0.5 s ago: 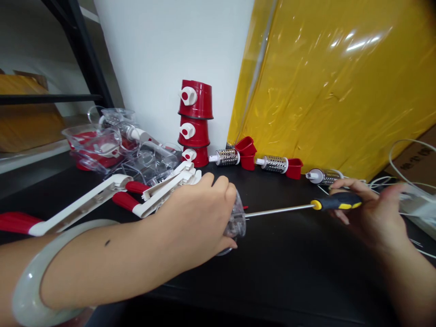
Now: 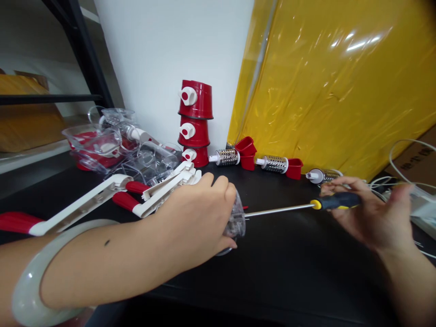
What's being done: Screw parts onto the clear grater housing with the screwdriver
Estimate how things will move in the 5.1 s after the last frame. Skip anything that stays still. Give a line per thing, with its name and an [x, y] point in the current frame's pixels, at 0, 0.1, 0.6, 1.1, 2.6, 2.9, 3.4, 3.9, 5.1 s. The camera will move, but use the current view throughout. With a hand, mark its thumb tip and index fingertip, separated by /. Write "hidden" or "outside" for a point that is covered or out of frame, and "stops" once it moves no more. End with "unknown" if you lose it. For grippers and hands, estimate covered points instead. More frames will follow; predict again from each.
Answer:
clear plastic grater housing: [235, 223] [235, 223] [235, 222] [235, 222] [201, 219] [204, 221] stops
left hand: [232, 235]/[223, 203] [232, 235]/[222, 202] [231, 235]/[222, 203] [232, 235]/[223, 203] [179, 244]/[200, 183] [192, 245]/[208, 191] stops
right hand: [411, 178]/[339, 183] [429, 184]/[332, 189] [382, 195]/[359, 181] [344, 192]/[349, 183] [335, 193]/[334, 184] [359, 185]/[332, 180] [350, 200]/[347, 180] [337, 198]/[341, 183] [338, 191]/[335, 185]

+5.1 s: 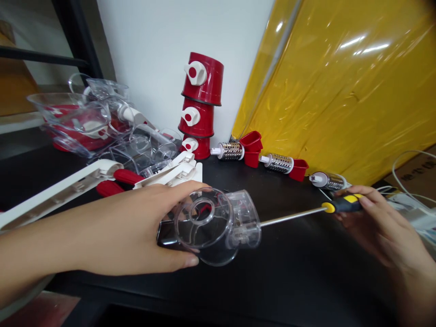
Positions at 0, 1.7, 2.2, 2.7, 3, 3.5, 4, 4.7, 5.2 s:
clear plastic grater housing: [208, 225] [220, 149] [256, 113] [228, 54] [236, 73] [233, 75] [218, 122] [211, 144] [213, 146]
black and yellow screwdriver: [327, 208] [338, 199] [335, 190] [424, 98] [416, 106] [383, 114] [329, 148] [292, 187] [296, 184]
left hand: [192, 251]/[213, 191] [194, 170]/[232, 123] [257, 85]/[247, 69] [206, 3]/[199, 10] [224, 23]/[214, 30] [222, 24]/[208, 32] [213, 94]/[201, 89] [201, 134]/[194, 114] [202, 140]/[194, 115]
right hand: [360, 200]/[351, 193] [374, 188]/[370, 193] [381, 181]/[370, 187] outside outside outside [365, 151]/[351, 150] [300, 199]/[297, 191] [301, 193]/[302, 188]

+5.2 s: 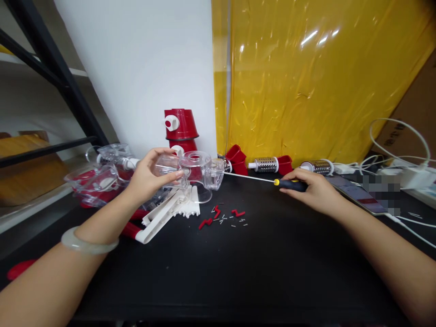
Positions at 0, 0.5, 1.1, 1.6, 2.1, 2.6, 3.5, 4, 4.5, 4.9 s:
clear plastic grater housing: [194, 174] [190, 169] [188, 168] [184, 166] [186, 167] [186, 169] [185, 169] [189, 169] stops
black and yellow screwdriver: [276, 183] [275, 181] [273, 182] [271, 182] [273, 181] [274, 181] [275, 180] [275, 187] [273, 193] [270, 194]
left hand: [183, 172]/[174, 155] [179, 168]/[171, 155] [178, 173]/[167, 154] [174, 170]/[164, 154] [175, 172]/[165, 154] [175, 171]/[168, 155] [175, 174]/[163, 155] [179, 177]/[167, 157] stops
right hand: [282, 189]/[282, 184] [281, 190]/[284, 184] [283, 189]/[281, 182] [284, 190]/[277, 180] [284, 192]/[282, 183] [285, 190]/[285, 180] [289, 186]/[289, 176] [285, 179]/[284, 188] [282, 183]/[282, 198] [280, 202]/[274, 195]

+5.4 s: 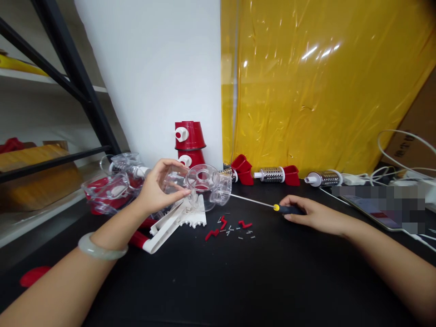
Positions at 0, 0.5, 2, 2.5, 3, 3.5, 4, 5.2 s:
black and yellow screwdriver: [275, 207] [275, 209] [273, 211] [271, 212] [271, 213] [271, 215] [271, 216] [276, 212]
right hand: [283, 217]/[280, 212] [283, 220]/[281, 213] [281, 223]/[278, 216] [283, 223]/[272, 215] [279, 223]/[275, 219] [278, 227]/[280, 218] [279, 223]/[277, 220] [278, 223]/[284, 216]

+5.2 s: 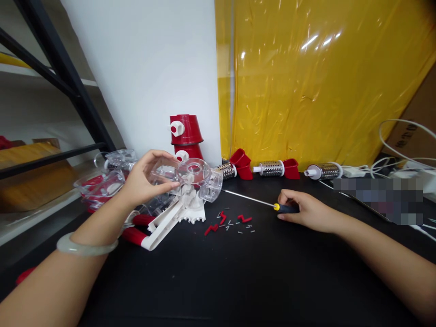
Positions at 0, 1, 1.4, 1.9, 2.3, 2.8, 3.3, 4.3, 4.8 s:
clear plastic grater housing: [190, 178] [209, 169] [201, 164] [226, 142] [181, 170] [190, 175] [198, 177] [193, 177] [189, 174]
black and yellow screwdriver: [275, 206] [255, 119] [223, 143] [265, 118] [278, 185] [281, 187] [282, 188] [280, 195] [282, 189]
left hand: [179, 183]/[172, 161] [219, 160]/[214, 129] [206, 153]/[202, 123] [224, 161]/[221, 138] [194, 185]/[186, 162] [204, 191]/[194, 169] [207, 196]/[194, 164] [207, 198]/[194, 163] [204, 195]/[192, 165]
right hand: [277, 216]/[283, 209] [239, 123]/[241, 132] [209, 167]/[212, 138] [253, 123]/[246, 125] [275, 188]/[272, 188] [281, 192]/[276, 188] [281, 193]/[278, 188] [279, 200]/[275, 201] [283, 196]/[272, 183]

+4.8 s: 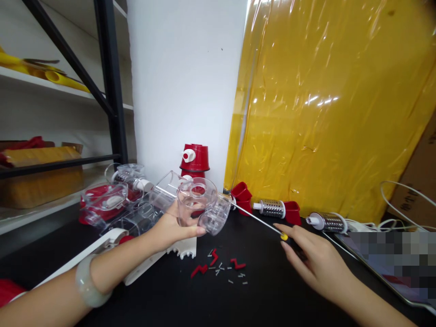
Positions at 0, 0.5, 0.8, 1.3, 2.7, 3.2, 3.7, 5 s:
clear plastic grater housing: [193, 202] [194, 204] [191, 200] [190, 197] hidden [186, 195] [186, 193] hidden
black and yellow screwdriver: [283, 236] [281, 241] [287, 231] [277, 231] [276, 232] [273, 222] [274, 217] [273, 225]
right hand: [284, 246]/[274, 227] [278, 247]/[287, 255] [286, 239]/[290, 234] [282, 243]/[280, 235] [290, 218]/[282, 233] [295, 219]/[288, 214] [294, 225]/[298, 202] [295, 217]/[282, 221]

